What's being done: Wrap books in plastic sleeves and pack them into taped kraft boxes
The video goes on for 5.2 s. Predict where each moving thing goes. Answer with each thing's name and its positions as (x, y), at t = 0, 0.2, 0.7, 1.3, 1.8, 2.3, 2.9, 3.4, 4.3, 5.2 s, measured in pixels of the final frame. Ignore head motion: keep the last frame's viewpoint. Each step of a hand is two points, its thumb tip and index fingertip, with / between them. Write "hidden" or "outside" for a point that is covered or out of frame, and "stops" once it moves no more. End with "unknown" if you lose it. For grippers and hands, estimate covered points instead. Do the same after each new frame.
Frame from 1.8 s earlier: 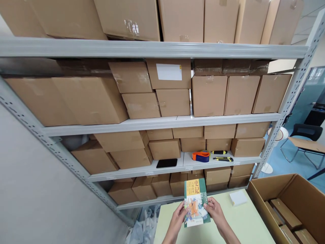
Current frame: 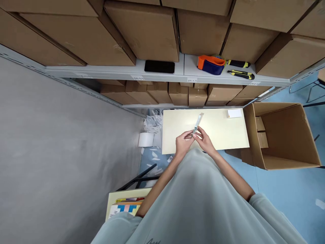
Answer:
green and yellow paperback book: (198, 124) (200, 126) (199, 130) (196, 123) (199, 132) (200, 130) (202, 131) (197, 132) (180, 134) (177, 128)
left hand: (196, 135)/(194, 130) (201, 139)/(199, 132) (192, 132)/(191, 132) (193, 134)/(192, 131) (189, 131)/(187, 126) (195, 134)/(192, 131) (201, 137)/(198, 131) (192, 134)/(191, 133) (171, 134)/(174, 131) (166, 129)/(167, 127)
right hand: (194, 135)/(195, 127) (198, 132)/(197, 130) (205, 131)/(202, 128) (196, 133)/(198, 123) (206, 130)/(203, 127) (210, 129)/(210, 125) (209, 130)/(204, 127) (205, 130)/(202, 128) (183, 133)/(182, 129) (180, 127)/(182, 126)

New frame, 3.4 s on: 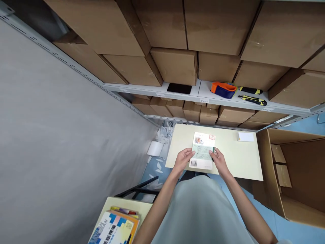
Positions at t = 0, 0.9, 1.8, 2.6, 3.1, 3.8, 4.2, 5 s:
green and yellow paperback book: (202, 150) (185, 149) (184, 143) (181, 134) stops
translucent plastic wrapping sheet: hidden hidden hidden (181, 150) (186, 153) (185, 157) (190, 157) (222, 154)
left hand: (196, 151)/(196, 151) (176, 148)/(181, 146) (174, 142)/(176, 140) (172, 138)/(174, 134) (169, 150)/(170, 150) (167, 156)/(168, 156) (171, 153)/(172, 153) (204, 152)/(204, 152)
right hand: (210, 150)/(208, 147) (187, 148)/(188, 144) (187, 142)/(189, 142) (185, 137)/(184, 136) (204, 151)/(206, 152) (204, 162)/(204, 162) (215, 160)/(215, 161) (249, 159)/(248, 158)

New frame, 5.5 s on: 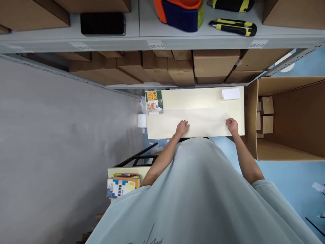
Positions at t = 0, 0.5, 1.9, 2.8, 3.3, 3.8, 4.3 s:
green and yellow paperback book: (154, 102) (154, 102) (154, 103) (179, 102) (206, 125) (214, 119) (213, 119)
translucent plastic wrapping sheet: (201, 122) (183, 123) (188, 123) stops
left hand: (187, 125)/(188, 123) (160, 122)/(161, 120) (145, 113)/(144, 111) (166, 102)/(168, 100) (198, 124)/(198, 124) (206, 121)/(207, 120) (206, 122)/(207, 119)
right hand: (228, 123)/(226, 122) (201, 121)/(201, 120) (160, 118)/(161, 113) (175, 108)/(184, 103) (214, 124)/(214, 125) (223, 120)/(222, 120) (226, 120)/(224, 120)

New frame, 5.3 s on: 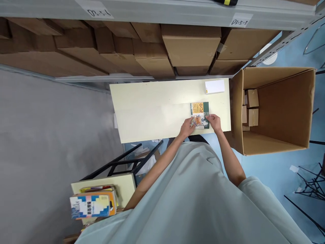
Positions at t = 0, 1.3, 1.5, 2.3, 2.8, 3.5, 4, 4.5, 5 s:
green and yellow paperback book: (200, 115) (187, 116) (186, 116) (181, 117) (165, 117) (166, 120) (161, 123) (188, 119) (200, 117)
translucent plastic wrapping sheet: (183, 120) (187, 117) (186, 117) (180, 118) (166, 119) (166, 121) (161, 124) (186, 120) (198, 117)
left hand: (194, 125)/(194, 117) (179, 119)/(179, 118) (177, 119)/(179, 118) (176, 120)/(177, 115) (161, 123)/(165, 121) (156, 126)/(159, 122) (155, 125)/(155, 122) (178, 122)/(178, 119) (193, 122)/(192, 119)
right hand: (206, 115)/(209, 117) (199, 116)/(200, 115) (194, 116)/(196, 116) (186, 118)/(188, 116) (160, 122)/(162, 119) (174, 120)/(177, 120) (162, 123)/(165, 125) (190, 118)/(193, 120) (205, 118)/(205, 117)

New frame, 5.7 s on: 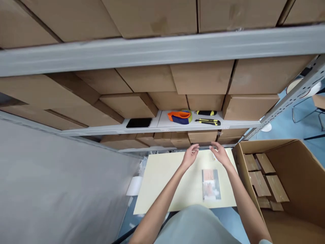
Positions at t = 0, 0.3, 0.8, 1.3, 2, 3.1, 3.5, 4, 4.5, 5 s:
yellow and black utility knife: (208, 122) (203, 121) (205, 136) (207, 175) (206, 178) (202, 181) (203, 191) (201, 205) (201, 213) (214, 216)
left hand: (198, 149)/(199, 146) (199, 137)/(201, 132) (198, 150)/(200, 146) (194, 179)/(197, 178) (199, 170)/(195, 177) (200, 171)/(196, 174) (199, 172)/(196, 174) (199, 172)/(196, 174) (199, 170)/(195, 172) (197, 180)/(197, 181)
right hand: (210, 146)/(210, 142) (208, 126)/(206, 121) (208, 141)/(207, 135) (208, 180)/(209, 174) (205, 182)/(209, 177) (203, 188)/(205, 180) (206, 202)/(206, 191) (205, 221)/(205, 205) (207, 229)/(204, 212) (216, 226)/(218, 213)

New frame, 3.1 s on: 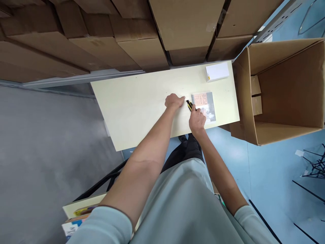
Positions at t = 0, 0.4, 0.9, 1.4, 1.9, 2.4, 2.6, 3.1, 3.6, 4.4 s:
yellow and black utility knife: (190, 106) (193, 117) (192, 129) (193, 135) (208, 134) (221, 67) outside outside outside outside
left hand: (185, 98)/(180, 101) (185, 98)/(181, 102) (184, 98)/(181, 101) (184, 97)/(179, 100) (183, 107)/(184, 109) (183, 79)/(186, 82) (197, 13)/(200, 17) outside (188, 109)/(188, 106) (206, 129)/(204, 121)
right hand: (193, 114)/(194, 106) (198, 126)/(196, 116) (197, 140)/(195, 129) (200, 145)/(196, 134) (210, 141)/(210, 132) (219, 75)/(221, 66) outside outside (216, 87)/(215, 86) (210, 108)/(212, 111)

